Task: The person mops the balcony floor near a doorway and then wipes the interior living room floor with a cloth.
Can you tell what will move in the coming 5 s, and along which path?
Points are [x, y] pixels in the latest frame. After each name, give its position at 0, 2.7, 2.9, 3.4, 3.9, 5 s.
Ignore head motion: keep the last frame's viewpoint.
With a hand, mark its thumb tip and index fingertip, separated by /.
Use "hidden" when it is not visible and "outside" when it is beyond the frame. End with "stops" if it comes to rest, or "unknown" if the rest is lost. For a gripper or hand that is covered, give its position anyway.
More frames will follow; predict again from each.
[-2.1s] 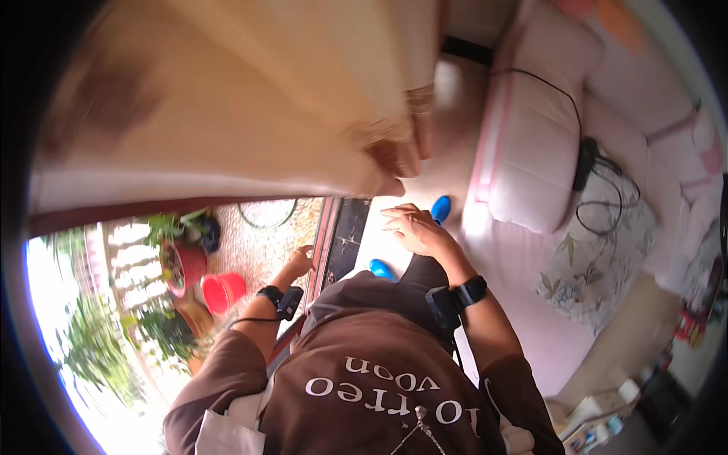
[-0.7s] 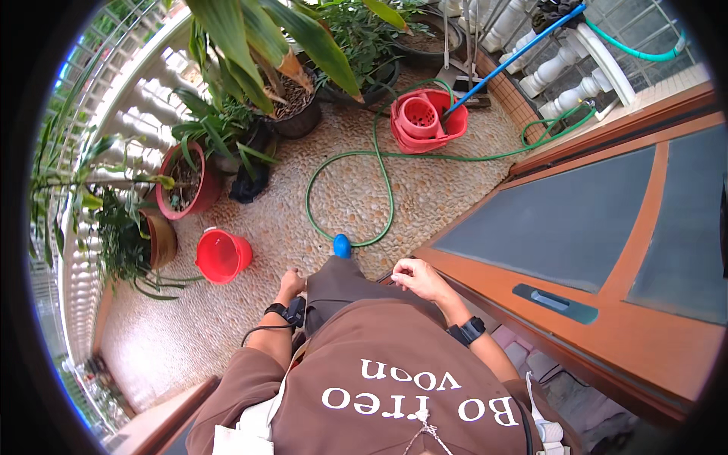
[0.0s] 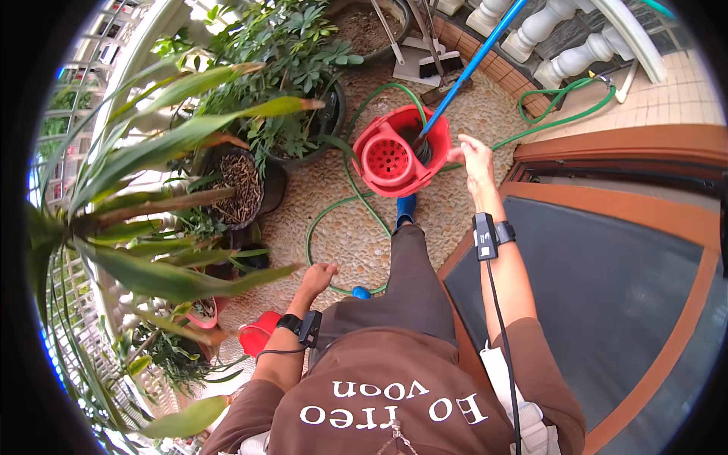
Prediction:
blue-handled mop: [469, 68] [476, 237] [496, 277] [494, 318] [456, 345] outside
left hand: [336, 266]/[333, 269] [423, 240]/[436, 238] [449, 251]/[458, 237] [427, 237]/[435, 236] [401, 249]/[408, 250] [385, 412]/[387, 413]

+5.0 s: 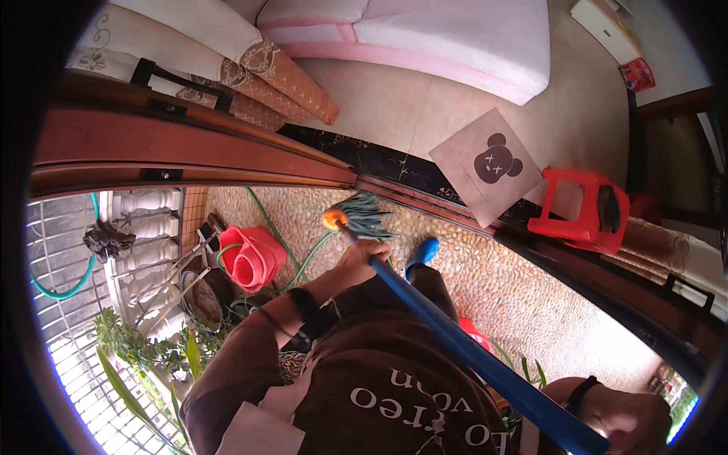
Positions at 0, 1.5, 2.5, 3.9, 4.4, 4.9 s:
blue-handled mop: [398, 287] [387, 56] [369, 73] [384, 83] [476, 56] [441, 128]
left hand: [386, 253]/[386, 251] [388, 75]/[388, 70] [364, 90]/[356, 91] [372, 101]/[363, 103] [498, 82]/[489, 83] [440, 150]/[439, 145]

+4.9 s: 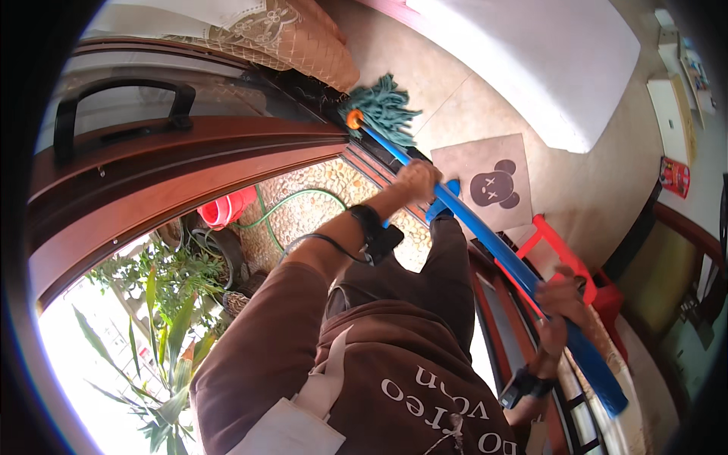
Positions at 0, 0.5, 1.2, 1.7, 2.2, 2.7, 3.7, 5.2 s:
blue-handled mop: [438, 189] [420, 328] [409, 371] [423, 410] [435, 408] [387, 415] [424, 416] [221, 360]
left hand: [433, 186]/[435, 179] [451, 268]/[444, 263] [422, 335]/[419, 331] [432, 337]/[433, 332] [447, 364]/[449, 360] [404, 296]/[400, 292] [441, 366]/[444, 363] [289, 378]/[282, 368]
right hand: [546, 299]/[546, 305] [469, 431]/[473, 423] outside outside/[449, 454] outside [428, 423]/[426, 424] outside outside

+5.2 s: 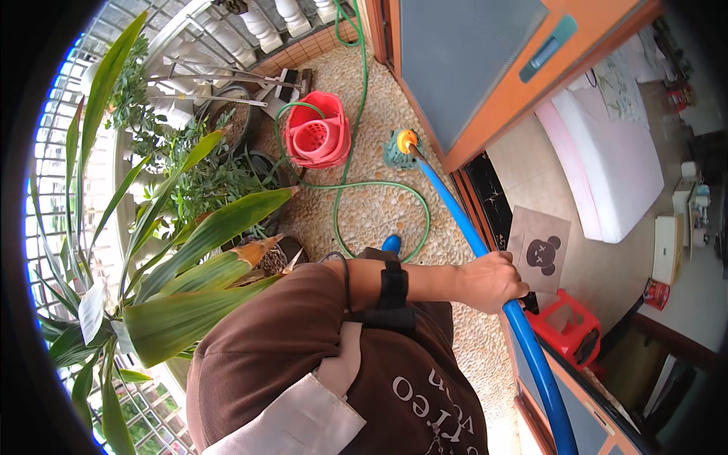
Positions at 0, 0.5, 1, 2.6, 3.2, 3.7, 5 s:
blue-handled mop: [478, 245] [414, 150] [338, 16] [251, 103] [366, 146] stops
left hand: [515, 303]/[508, 290] [495, 210]/[480, 197] [373, 91]/[362, 92] [284, 103]/[286, 107] [410, 200]/[409, 197] [448, 191]/[447, 189] [465, 160]/[463, 160]

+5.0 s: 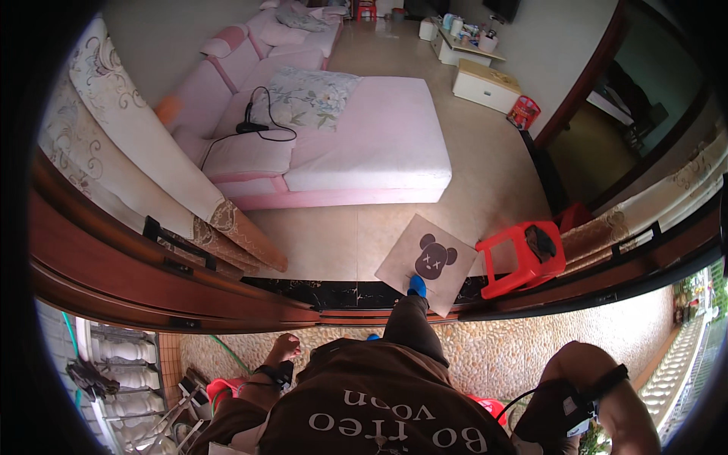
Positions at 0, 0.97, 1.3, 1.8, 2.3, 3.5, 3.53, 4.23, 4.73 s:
left hand: [298, 338]/[298, 339] [296, 353]/[297, 353] [308, 347]/[310, 348] [306, 347]/[308, 346] [330, 311]/[327, 315] [331, 318]/[327, 323] [332, 314]/[328, 320] [391, 224]/[380, 227] [427, 161]/[419, 165]
right hand: [659, 421]/[661, 420] [630, 368]/[645, 337] [620, 350]/[632, 301] [603, 365]/[613, 320] [594, 375]/[597, 342] [524, 251]/[521, 250] [520, 244]/[518, 246] [547, 175]/[545, 166] [551, 145]/[549, 145]

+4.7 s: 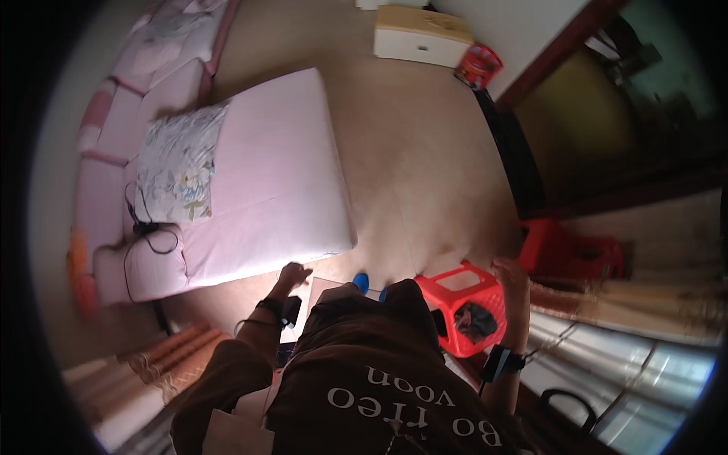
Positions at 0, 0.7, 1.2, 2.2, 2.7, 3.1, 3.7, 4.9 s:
left hand: [312, 268]/[303, 276] [333, 353]/[332, 349] [356, 404]/[353, 400] [353, 448]/[354, 445] outside outside outside outside
right hand: [498, 269]/[496, 262] [376, 149]/[373, 154] [243, 346]/[246, 345] outside outside [151, 443]/[152, 442] [147, 410]/[146, 408] [145, 413]/[145, 412]

